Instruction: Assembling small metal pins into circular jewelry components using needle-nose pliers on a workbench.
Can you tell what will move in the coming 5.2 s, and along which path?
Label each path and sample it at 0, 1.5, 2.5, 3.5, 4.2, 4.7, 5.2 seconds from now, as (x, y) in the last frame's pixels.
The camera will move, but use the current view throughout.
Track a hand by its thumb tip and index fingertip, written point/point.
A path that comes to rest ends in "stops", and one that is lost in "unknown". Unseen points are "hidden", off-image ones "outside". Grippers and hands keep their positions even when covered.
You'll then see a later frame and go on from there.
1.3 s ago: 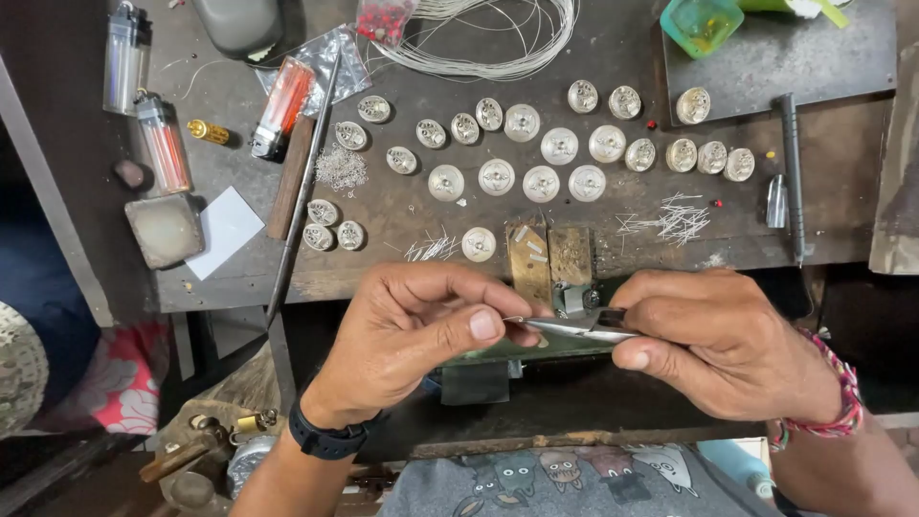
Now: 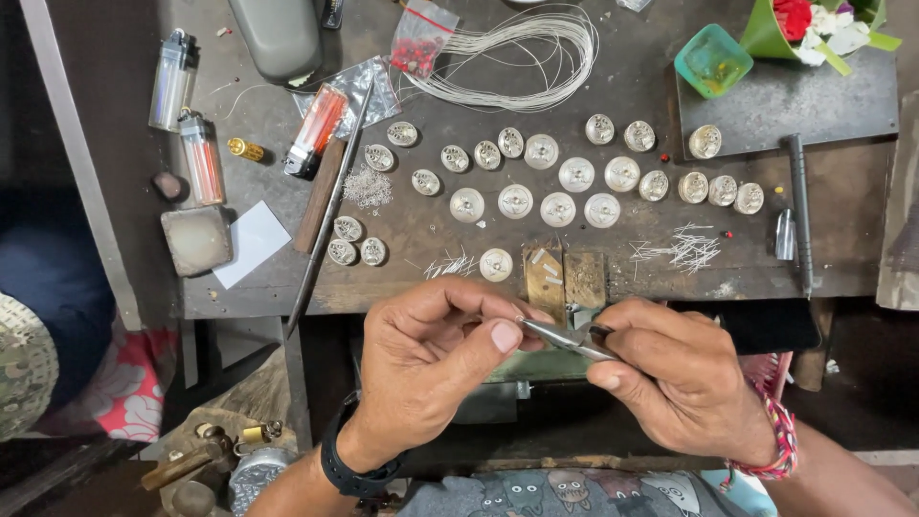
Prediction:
left hand: (515, 328)/(520, 324) (522, 322)/(540, 327) (534, 335)/(538, 314) (533, 338)/(540, 319) (520, 323)/(542, 321) stops
right hand: (598, 369)/(616, 368) (618, 374)/(639, 374) (615, 370)/(633, 372) (619, 375)/(639, 379) (617, 376)/(635, 377) stops

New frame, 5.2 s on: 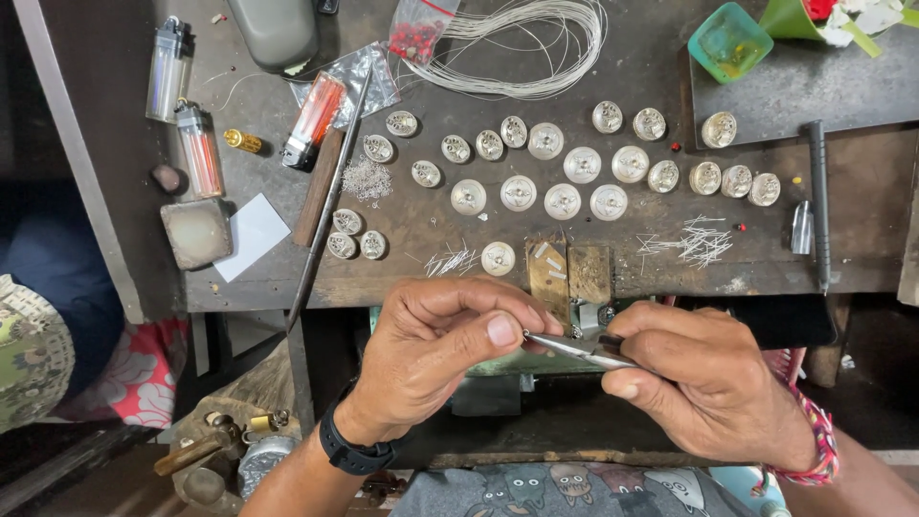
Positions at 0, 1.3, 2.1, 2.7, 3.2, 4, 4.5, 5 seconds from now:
steel needle-nose pliers: (596, 353) (578, 369) (555, 372) (571, 381) stops
small silver wire pin: (523, 333) (507, 334) (497, 339) (501, 347) (505, 351) (506, 350) (504, 342) (504, 339)
left hand: (517, 327)/(536, 326) (476, 326)/(479, 285) (475, 337)/(478, 296) (475, 355)/(487, 339) (475, 353)/(490, 351) (482, 353)/(486, 352) (476, 344)/(479, 345) (476, 343)/(476, 341)
right hand: (611, 379)/(634, 377) (597, 400)/(604, 425) (570, 396)/(562, 419) (596, 396)/(616, 428) (598, 393)/(615, 424) (597, 398)/(619, 423) (579, 399)/(601, 425) (573, 396)/(582, 424)

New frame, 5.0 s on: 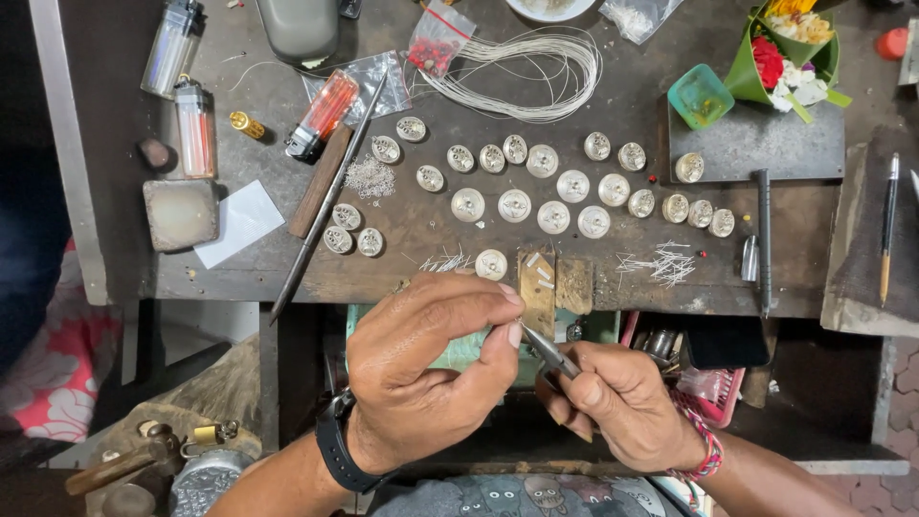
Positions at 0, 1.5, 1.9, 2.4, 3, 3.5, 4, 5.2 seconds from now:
steel needle-nose pliers: (566, 368) (578, 336) (582, 337) (588, 336) (579, 334) (595, 343) stops
small silver wire pin: (520, 322) (526, 311) (529, 305) (535, 302) (527, 305) (540, 317) stops
left hand: (509, 315)/(512, 311) (538, 316)/(534, 306) (530, 310)/(534, 304) (527, 308)/(534, 307) (529, 303)/(533, 305) (551, 321)/(555, 295) (556, 321)/(556, 301) (551, 322)/(547, 304)
right hand: (575, 382)/(577, 413) (591, 364)/(594, 347) (594, 361)/(597, 357) (600, 356)/(609, 367) (594, 359)/(598, 350) (612, 366)/(624, 371) stops

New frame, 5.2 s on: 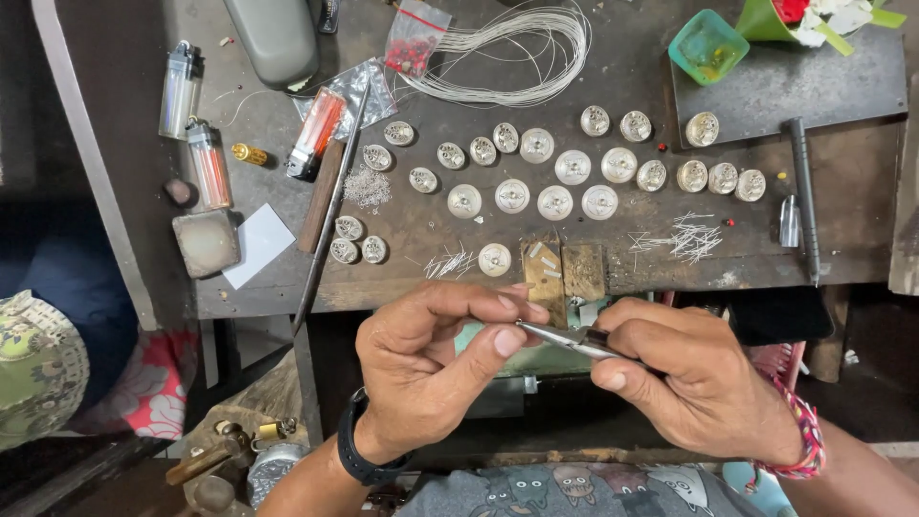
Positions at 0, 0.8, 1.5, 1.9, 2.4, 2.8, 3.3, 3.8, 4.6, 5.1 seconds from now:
steel needle-nose pliers: (586, 343) (576, 339) (572, 343) stops
small silver wire pin: (517, 322) (507, 318) (504, 318) (502, 316) stops
left hand: (515, 331)/(510, 313) (497, 320)/(502, 322) (494, 318)/(503, 322) (491, 316)/(500, 322) (489, 316)/(504, 314) (481, 313)/(487, 316) (480, 310)/(482, 321) (482, 310)/(488, 319) (479, 310)/(485, 319) (479, 312)/(494, 312)
right hand: (602, 369)/(622, 369) (587, 364)/(608, 364) (585, 367)/(613, 374) (574, 367)/(602, 379) (579, 370)/(595, 364) (572, 367)/(588, 356) (574, 370)/(585, 357) (572, 370)/(593, 364) (564, 372)/(595, 381) (570, 374)/(594, 375)

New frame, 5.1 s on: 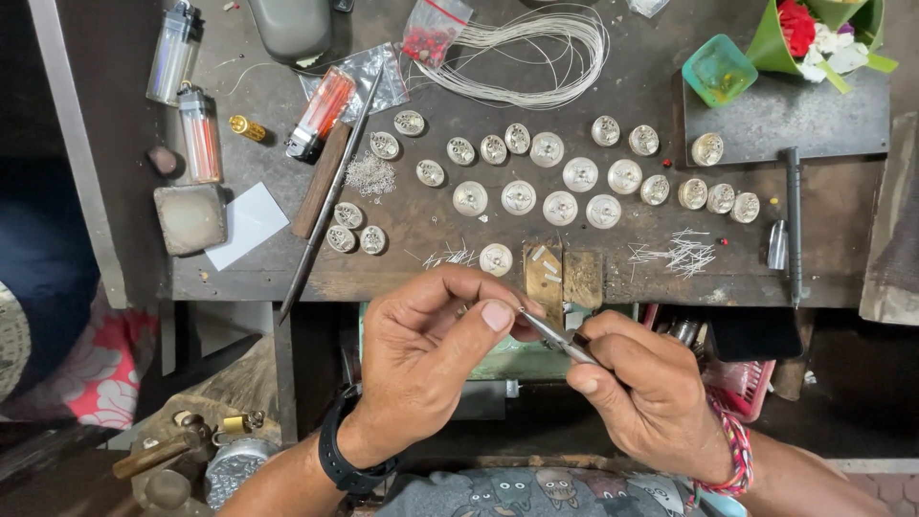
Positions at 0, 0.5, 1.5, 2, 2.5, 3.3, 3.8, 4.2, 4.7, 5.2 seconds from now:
steel needle-nose pliers: (576, 348) (567, 347) (574, 373) (528, 359) hidden hidden (492, 369) (576, 366) (582, 348) (579, 320)
small silver wire pin: (518, 307) (504, 321) hidden hidden hidden hidden hidden (516, 332) (525, 320) (513, 289)
left hand: (505, 308)/(517, 309) (494, 303)/(491, 325) (421, 262)/(425, 250) (399, 261)/(403, 254) (382, 247)/(383, 243) (365, 271)/(367, 262) (363, 276)/(367, 267) (511, 358)/(525, 288) (522, 322)/(509, 299) (505, 287)/(496, 259)
right hand: (581, 377)/(599, 379) (578, 378)/(585, 368) (581, 397)/(599, 397) (526, 382)/(554, 379) (562, 381)/(573, 382) (547, 381)/(557, 360) (483, 386)/(515, 388) (613, 384)/(634, 416) (616, 362)/(643, 396) (592, 351)/(602, 338)

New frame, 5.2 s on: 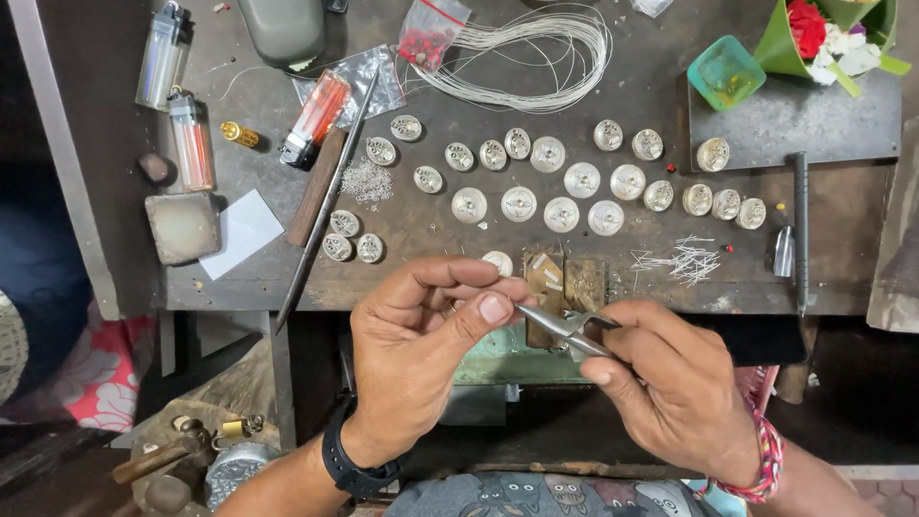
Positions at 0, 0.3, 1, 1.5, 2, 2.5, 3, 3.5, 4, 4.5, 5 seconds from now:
steel needle-nose pliers: (582, 335) (577, 329) (584, 346) (584, 351) (580, 354) (576, 344) (572, 345) (574, 351) (570, 355) (611, 338) (617, 322)
left hand: (504, 304)/(494, 273) (506, 305)/(498, 278) (518, 322)/(517, 295) (520, 325)/(517, 302) (518, 329)/(518, 310) (514, 331)/(500, 287) (504, 322)/(487, 294) (506, 324)/(482, 294) (485, 333)/(469, 304) (389, 240)/(379, 221) (395, 224)/(405, 202)
right hand: (596, 369)/(606, 353) (591, 359)/(602, 343) (601, 374)/(596, 372) (604, 377)/(594, 380) (596, 378)/(598, 387) (589, 378)/(599, 366) (588, 378)/(600, 372) (587, 376)/(602, 385) (578, 385)/(576, 392) (616, 371)/(613, 374) (618, 353)/(610, 364)

